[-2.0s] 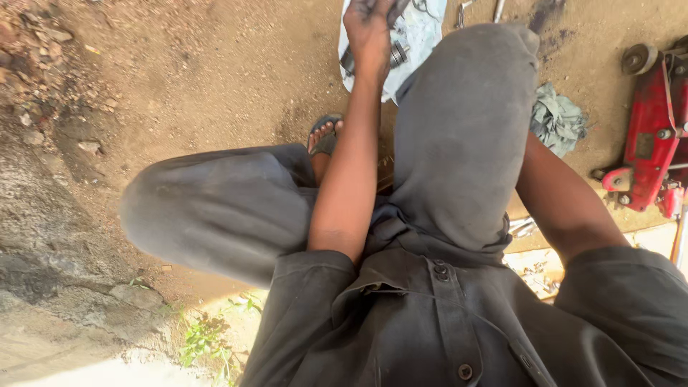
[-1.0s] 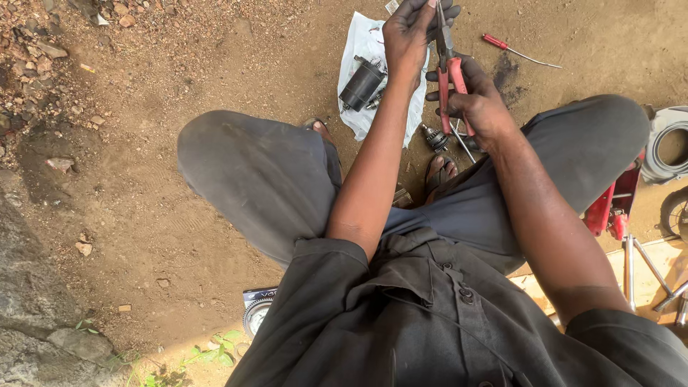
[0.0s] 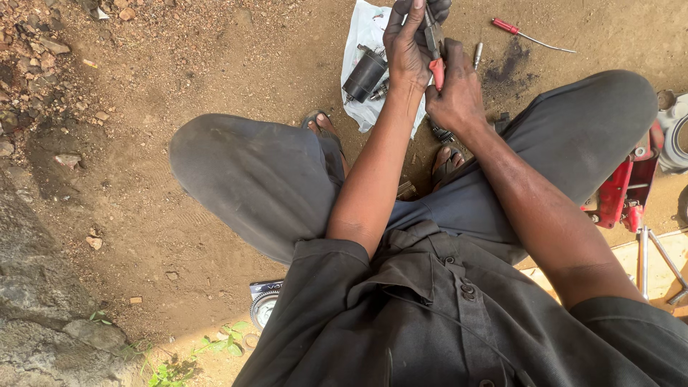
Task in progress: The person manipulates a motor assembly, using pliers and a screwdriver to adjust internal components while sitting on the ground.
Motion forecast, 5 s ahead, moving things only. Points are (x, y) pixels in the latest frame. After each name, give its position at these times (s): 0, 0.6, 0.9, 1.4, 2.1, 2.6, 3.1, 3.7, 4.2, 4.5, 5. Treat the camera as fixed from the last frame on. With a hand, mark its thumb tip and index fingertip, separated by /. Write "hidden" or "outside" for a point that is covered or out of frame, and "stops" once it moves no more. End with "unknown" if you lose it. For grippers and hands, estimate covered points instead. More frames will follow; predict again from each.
red-handled pliers: (435, 58) (439, 56) (451, 47) (458, 47) (469, 43) (488, 45) (495, 55) (501, 45) (493, 67) (494, 74) (504, 65)
small metal retaining ring: hidden hidden hidden outside outside outside (510, 1) outside (499, 17) (505, 25) (530, 18)
left hand: outside outside (434, 4)/outside (447, 2)/outside (455, 2)/outside (495, 12)/outside (511, 16)/(511, 8) (508, 16)/outside (497, 33)/(509, 7) (503, 37)/(510, 17) (515, 36)/(533, 12)
right hand: (436, 82)/(446, 43) (440, 77)/(451, 38) (456, 67)/(472, 16) (462, 57)/(480, 17) (470, 50)/(482, 15) (487, 48)/(511, 3) (492, 49)/(510, 16) (495, 44)/(520, 10) (487, 79)/(508, 13) (485, 77)/(517, 15) (487, 71)/(537, 15)

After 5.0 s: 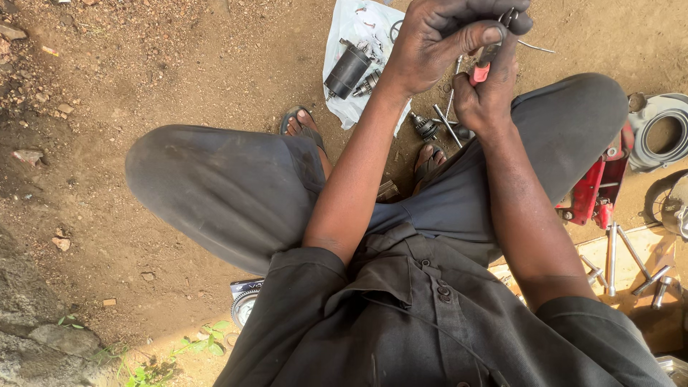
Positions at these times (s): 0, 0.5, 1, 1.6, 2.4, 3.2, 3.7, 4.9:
red-handled pliers: (483, 65) (483, 69) (483, 68) (488, 58) (501, 69) (494, 60) (400, 109) (388, 118)
starter drive gear with shaft: (368, 84) (368, 84) (368, 84) (368, 84) (368, 84) (368, 84) (368, 84) (391, 41)
small metal retaining ring: (507, 17) (513, 20) (513, 16) (497, 21) (520, 36) hidden hidden hidden
left hand: (492, 35)/(509, 11) (501, 33)/(511, 17) (496, 31)/(507, 19) (481, 40)/(488, 23) (520, 55)/(521, 41) (502, 39)/(499, 33) unknown
right hand: (466, 70)/(514, 14) (468, 69)/(508, 23) (473, 65)/(498, 22) (482, 64)/(491, 15) (483, 46)/(493, 49) (484, 37)/(489, 34) (387, 96)/(394, 99) (388, 57)/(397, 40)

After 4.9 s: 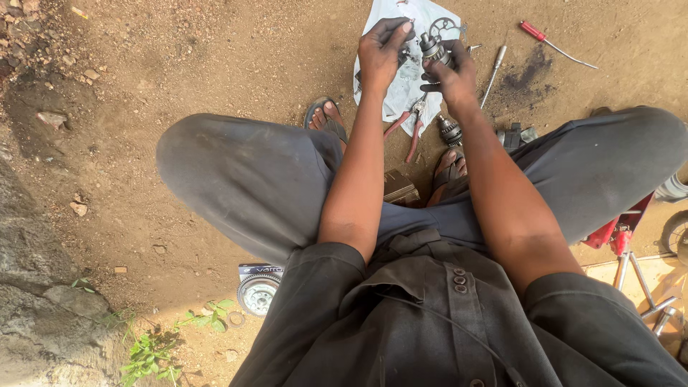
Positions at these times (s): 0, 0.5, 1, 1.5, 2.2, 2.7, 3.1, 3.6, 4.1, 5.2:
red-handled pliers: (412, 121) (412, 121) (412, 121) (412, 121) (412, 121) (412, 121) (412, 121) (412, 121) (412, 121) (487, 60)
starter drive gear with shaft: (435, 54) (504, 54) (517, 54) (537, 51) (519, 58) (532, 41) (521, 40) (416, 87) (407, 94) (413, 81)
left hand: (413, 12)/(414, 6) (476, 5)/outside (477, 13)/outside (490, 8)/outside (484, 20)/(483, 5) (487, 14)/(487, 0) (470, 11)/(470, 5) unknown
right hand: (422, 59)/(433, 42) (481, 20)/(486, 1) (486, 27)/(499, 3) (496, 26)/(514, 1) (498, 32)/(497, 8) (497, 31)/(507, 12) (494, 29)/(504, 15) (395, 95)/(404, 85) (417, 94)/(430, 79) (484, 87)/(478, 45)

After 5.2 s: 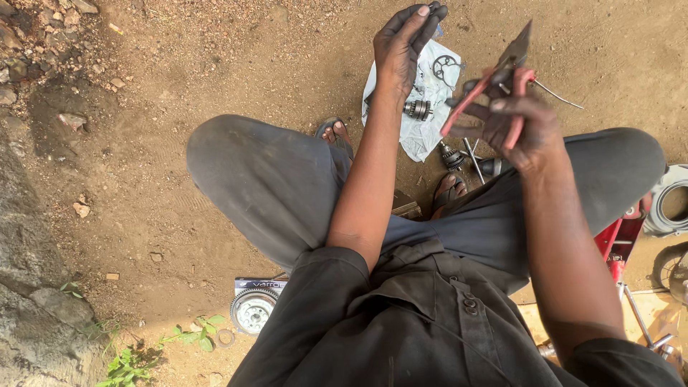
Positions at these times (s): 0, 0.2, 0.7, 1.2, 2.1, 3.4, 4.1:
red-handled pliers: (498, 86) (463, 102) (466, 96) (461, 102) (457, 104) (420, 157) (420, 157)
starter drive gear with shaft: (418, 110) (418, 110) (418, 110) (418, 110) (418, 110) (412, 104) (492, 67)
small metal retaining ring: (433, 8) (437, 20) (451, 37) (450, 42) (446, 48) hidden hidden
left hand: (425, 7)/(430, 0) (435, 20)/(440, 14) (448, 43)/(451, 33) (446, 47)/(447, 45) (442, 53)/(444, 50) (403, 53)/(397, 51) outside
right hand: (493, 111)/(487, 77) (462, 135)/(477, 84) (453, 129)/(467, 71) (454, 128)/(474, 70) (456, 132)/(468, 75) (417, 117)/(415, 88) (520, 52)/(492, 28)

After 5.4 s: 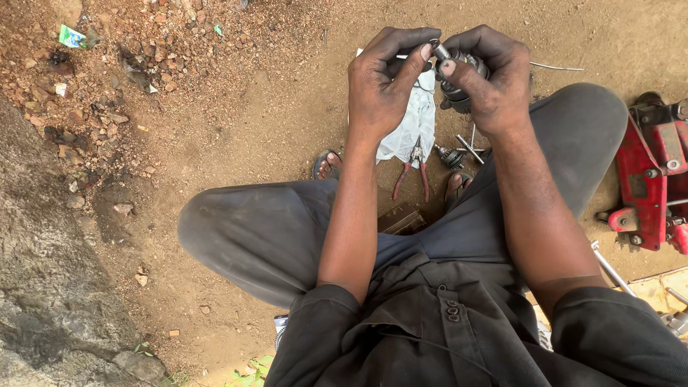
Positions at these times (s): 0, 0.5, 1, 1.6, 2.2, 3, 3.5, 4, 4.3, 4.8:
starter drive gear with shaft: (461, 78) (455, 74) (453, 72) (462, 67) (459, 70) (455, 71) (400, 91) (384, 130) (397, 132) (397, 132)
small metal retaining ring: (433, 44) (424, 61) hidden hidden hidden hidden hidden hidden hidden hidden
left hand: (427, 47)/(435, 32) (423, 62)/(425, 50) (422, 62)/(418, 56) (425, 62)/(424, 49) (424, 60)/(424, 47) (424, 53)/(422, 46) unknown
right hand: (449, 70)/(449, 60) (430, 72)/(438, 57) (426, 72)/(436, 59) (434, 68)/(442, 55) (437, 71)/(447, 56) (437, 53)/(443, 47) (405, 64)/(408, 71) (387, 131)/(397, 122) (409, 163)/(437, 145) (415, 159)/(428, 164)

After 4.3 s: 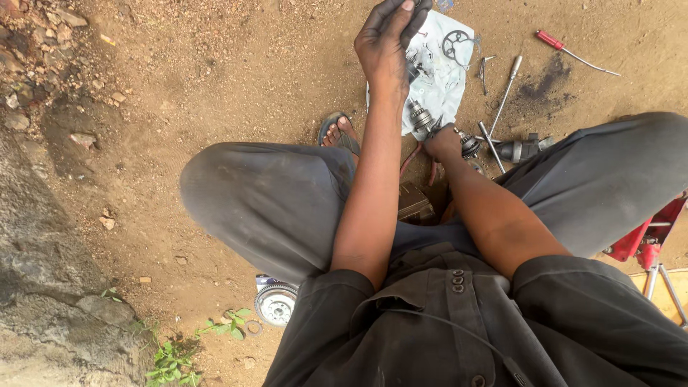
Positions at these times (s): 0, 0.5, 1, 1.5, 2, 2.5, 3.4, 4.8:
red-handled pliers: (426, 152) (431, 149) (458, 87) (537, 96) (463, 92) (464, 87) (453, 95) (463, 92)
small metal retaining ring: hidden hidden hidden outside (437, 11) (443, 21) (440, 39) hidden
left hand: (408, 6)/outside (406, 7)/outside outside (407, 5)/outside (428, 16)/(435, 2) (439, 26)/(440, 7) (439, 37)/(437, 24) (441, 42)/(440, 32)
right hand: (420, 138)/(452, 124) (428, 136)/(438, 143) (452, 97)/(463, 80) (537, 95)/(546, 59) (463, 115)/(457, 93) (455, 108)/(453, 93) (455, 116)/(449, 86) (455, 109)/(450, 71)

